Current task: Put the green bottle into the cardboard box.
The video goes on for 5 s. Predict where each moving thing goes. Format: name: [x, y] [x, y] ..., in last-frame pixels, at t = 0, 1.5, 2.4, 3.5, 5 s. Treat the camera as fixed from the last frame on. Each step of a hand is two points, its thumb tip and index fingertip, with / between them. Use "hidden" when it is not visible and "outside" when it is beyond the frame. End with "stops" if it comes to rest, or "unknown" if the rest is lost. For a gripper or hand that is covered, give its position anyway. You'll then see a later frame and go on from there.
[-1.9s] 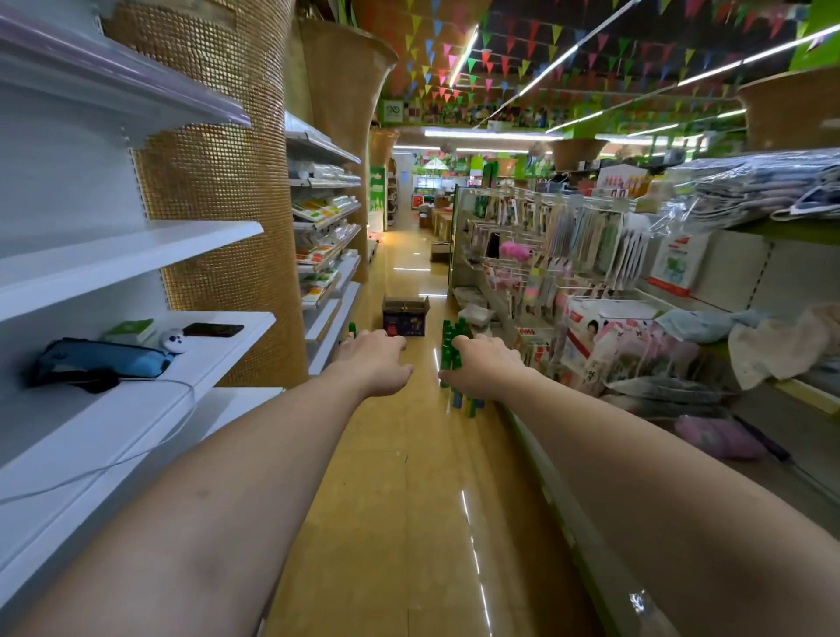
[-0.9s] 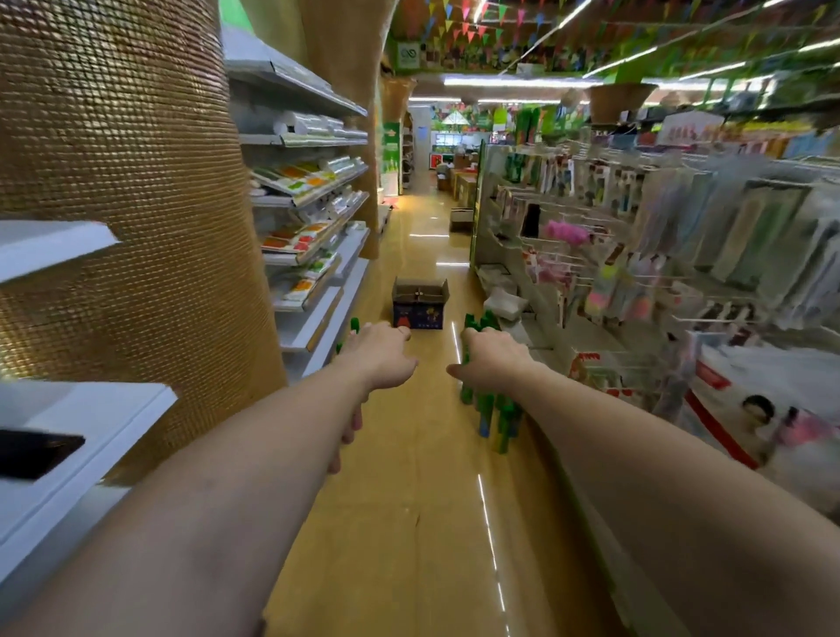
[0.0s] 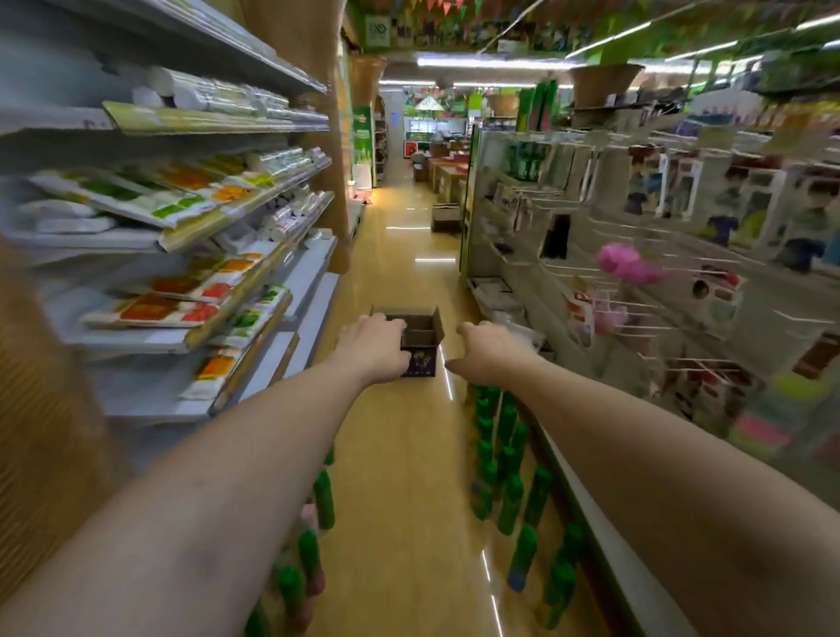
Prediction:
green spray can with yellow base: hidden hidden hidden [474, 348] [466, 315]
green spray can with yellow base: hidden hidden hidden [480, 362] [479, 324]
left hand: [412, 352]/[402, 339] [400, 207]/[397, 203] [463, 213]/[468, 209] [467, 350]/[476, 341] [469, 319]/[466, 314]
right hand: [445, 362]/[458, 341] [409, 212]/[415, 208] [468, 217]/[477, 216] [465, 362]/[478, 374] [472, 326]/[484, 333]

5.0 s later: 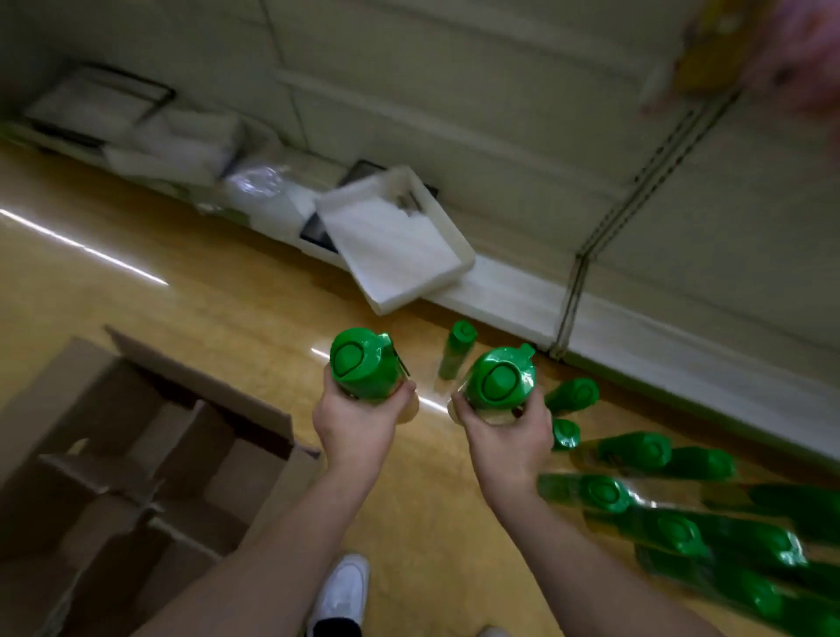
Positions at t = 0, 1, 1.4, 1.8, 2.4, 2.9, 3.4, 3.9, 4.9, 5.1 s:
green spray can with yellow base: [369, 368] outside outside outside [10, 633] [65, 593] [96, 569] [105, 548] [94, 551] [91, 548]
green spray can with yellow base: [496, 384] [21, 565] [23, 541] outside outside [127, 571] [156, 570] [158, 576] [170, 573] [158, 567]
left hand: [416, 384]/[359, 359] outside [4, 636]/outside [39, 612]/outside [58, 594]/[8, 636] [99, 568]/[54, 596] [126, 550]/[84, 570] [141, 543]/[103, 550] [132, 560]/[154, 551] [116, 568]/[140, 557]
right hand: [455, 395]/[506, 377] [54, 613]/[64, 522] [32, 585]/[73, 511] [37, 611]/[13, 556] outside/[33, 586] [142, 590]/[135, 539] [177, 589]/[163, 536] [78, 535]/[99, 515] [78, 567]/[82, 535] [76, 567]/[78, 535]

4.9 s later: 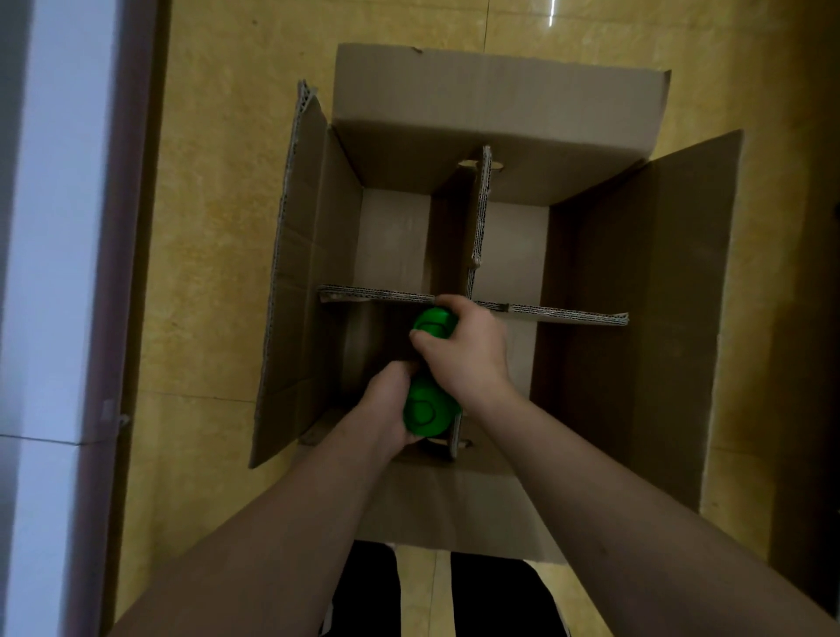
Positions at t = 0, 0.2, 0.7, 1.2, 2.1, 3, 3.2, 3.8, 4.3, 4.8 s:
green spray can with yellow base: [429, 408] [429, 389] stops
left hand: [429, 359]/[442, 373] [417, 348]/[430, 357] [408, 342]/[428, 353] [592, 289]/[553, 195] unknown
right hand: [419, 328]/[440, 291] [419, 325]/[441, 288] [412, 328]/[439, 293] [632, 346]/[702, 314] unknown

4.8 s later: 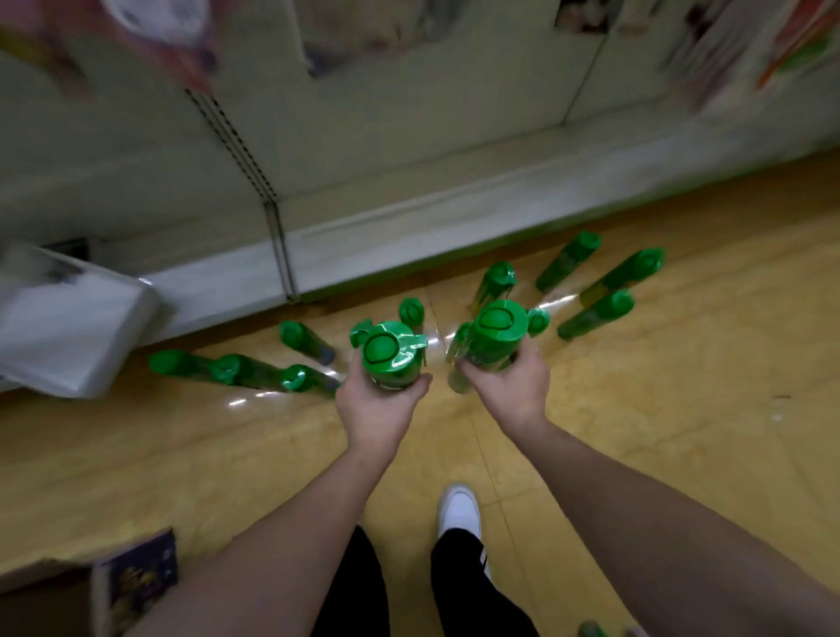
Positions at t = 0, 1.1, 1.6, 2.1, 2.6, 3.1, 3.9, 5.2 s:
green spray can with yellow base: [392, 356] hidden hidden outside outside outside outside outside
green spray can with blue base: [491, 338] hidden hidden outside outside outside outside outside

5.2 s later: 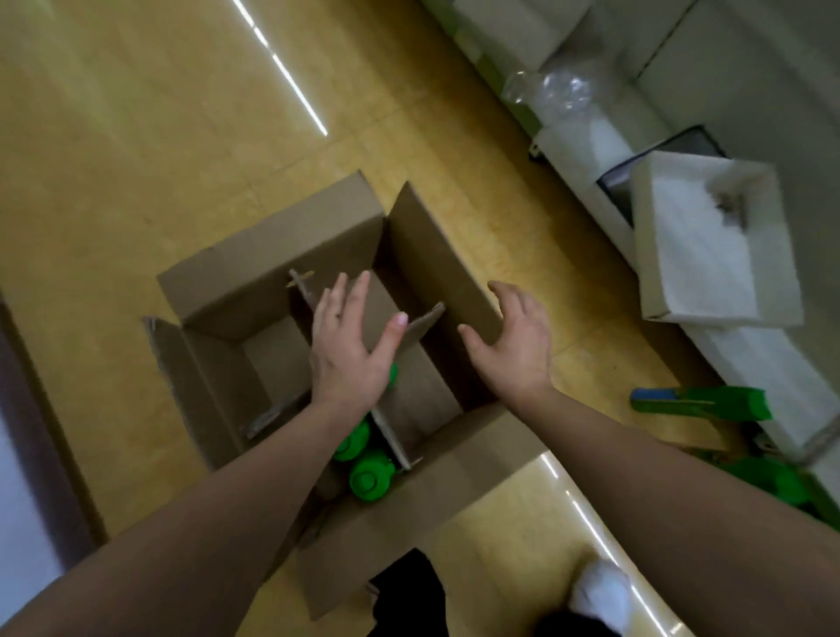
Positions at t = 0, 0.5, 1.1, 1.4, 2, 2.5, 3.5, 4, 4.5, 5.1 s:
green spray can with blue base: hidden hidden outside outside outside outside outside [616, 352] [307, 353] [396, 362]
green spray can with yellow base: hidden hidden hidden outside outside outside outside outside [479, 427] [499, 373]
left hand: [398, 312]/[364, 268] [766, 388]/[740, 316] outside outside outside outside outside [686, 389]/[605, 338] [360, 345]/[291, 330] [442, 380]/[397, 347]
right hand: [464, 322]/[492, 280] [799, 437]/outside outside outside outside outside outside [809, 503]/outside [438, 470]/[474, 420] [462, 403]/[489, 374]

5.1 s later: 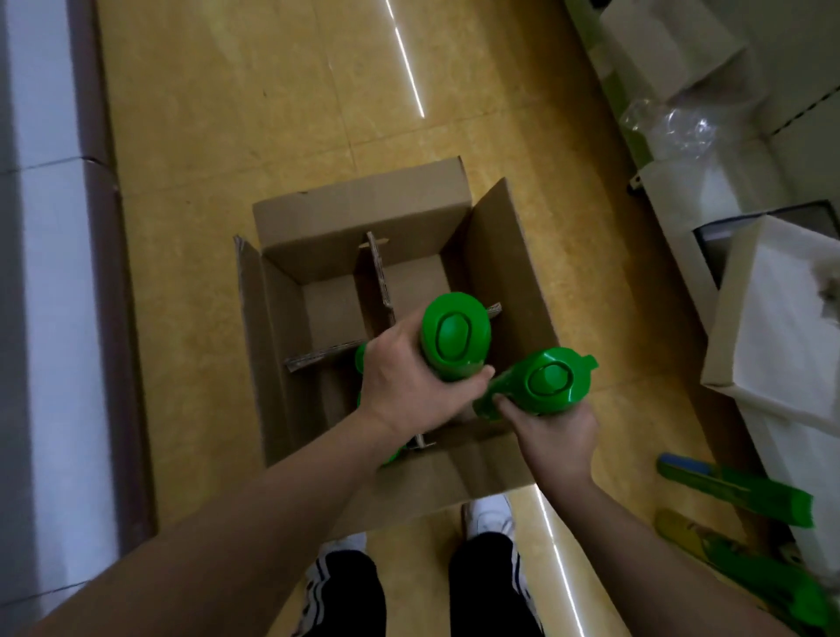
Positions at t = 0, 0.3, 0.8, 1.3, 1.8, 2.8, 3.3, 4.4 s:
green spray can with blue base: [453, 339] [463, 365] [449, 387] [437, 382] [440, 381] [418, 383] [418, 383] [430, 380]
green spray can with yellow base: [539, 384] [547, 367] [542, 366] [538, 366] [552, 323] [325, 442] [327, 462] [352, 455]
left hand: [492, 368]/[457, 326] [492, 391]/[457, 337] [460, 408]/[443, 351] [421, 404]/[433, 366] [427, 404]/[434, 362] [278, 364]/[285, 359] [340, 428]/[342, 439] [363, 431]/[360, 431]
right hand: [496, 400]/[529, 382] [507, 384]/[537, 366] [508, 381]/[538, 362] [503, 382]/[532, 360] [512, 343]/[540, 321] [286, 475]/[327, 417] [339, 481]/[342, 418] [406, 385]/[441, 361]

